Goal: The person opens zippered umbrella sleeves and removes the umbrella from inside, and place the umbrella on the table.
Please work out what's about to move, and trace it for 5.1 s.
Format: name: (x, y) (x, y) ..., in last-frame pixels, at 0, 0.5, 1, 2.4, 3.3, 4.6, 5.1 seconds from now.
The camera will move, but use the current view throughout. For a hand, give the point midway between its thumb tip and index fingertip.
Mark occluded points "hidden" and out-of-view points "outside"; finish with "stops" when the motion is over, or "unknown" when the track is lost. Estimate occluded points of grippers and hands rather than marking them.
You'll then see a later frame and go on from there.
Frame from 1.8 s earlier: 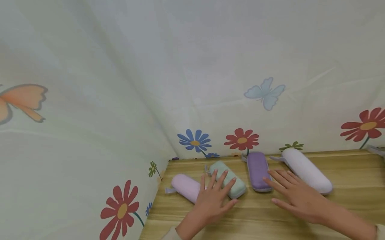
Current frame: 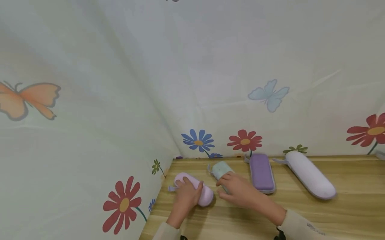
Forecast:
pink zippered umbrella case: (194, 189) (194, 188) (188, 189) (186, 189) (186, 190) stops
left hand: (189, 179) (191, 178) (186, 178) (184, 187) (179, 188) stops
right hand: (213, 186) (211, 187) (209, 183) (202, 184) (196, 174) (193, 177) (193, 176)

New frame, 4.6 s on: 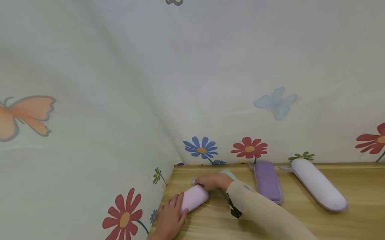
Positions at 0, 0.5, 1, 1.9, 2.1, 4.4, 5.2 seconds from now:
pink zippered umbrella case: (189, 201) (190, 202) (191, 203) (189, 199) (190, 198) (190, 194) (191, 188)
right hand: (196, 185) (196, 184) (194, 184) (201, 179) (201, 179) unknown

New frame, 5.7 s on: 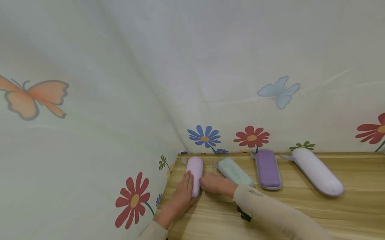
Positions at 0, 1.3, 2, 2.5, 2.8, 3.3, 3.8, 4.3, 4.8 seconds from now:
pink zippered umbrella case: (194, 176) (195, 174) (195, 172) (197, 171) (197, 170) (199, 172) (200, 172) (200, 172) (202, 176)
mint green umbrella case: (236, 174) (236, 174) (239, 172) (243, 170) stops
left hand: (191, 184) (197, 177) (186, 168) (187, 168) (187, 169) (188, 170) (189, 174) (190, 175) (190, 177)
right hand: (199, 184) (212, 176) (214, 176) (215, 174) (213, 175) (210, 177) (201, 183) (198, 184) (202, 183)

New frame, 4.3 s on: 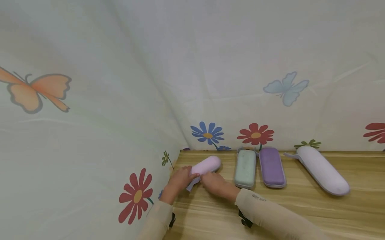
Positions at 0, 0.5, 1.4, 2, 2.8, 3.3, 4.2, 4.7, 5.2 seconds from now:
left hand: (192, 172) (193, 174) (205, 178) (212, 178) (204, 176) (196, 176) (180, 175) (189, 174) (195, 174)
right hand: (200, 181) (205, 181) (213, 168) (217, 169) (213, 172) stops

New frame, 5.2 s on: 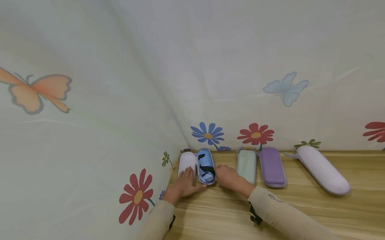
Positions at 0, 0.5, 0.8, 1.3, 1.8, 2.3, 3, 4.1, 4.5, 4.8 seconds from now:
right hand: (212, 173) (212, 173) (211, 173) (202, 161) (201, 166) (199, 165) (201, 157) (202, 160) (203, 159) (202, 166)

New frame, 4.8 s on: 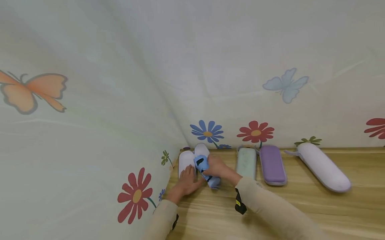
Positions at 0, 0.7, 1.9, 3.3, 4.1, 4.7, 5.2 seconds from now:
folded blue umbrella: (207, 171) (209, 170) (206, 199) (204, 195) stops
left hand: (195, 171) (194, 169) (192, 166) (192, 164) (242, 161) stops
right hand: (201, 164) (202, 164) (198, 189) (206, 179) (256, 164) (258, 165) (262, 156)

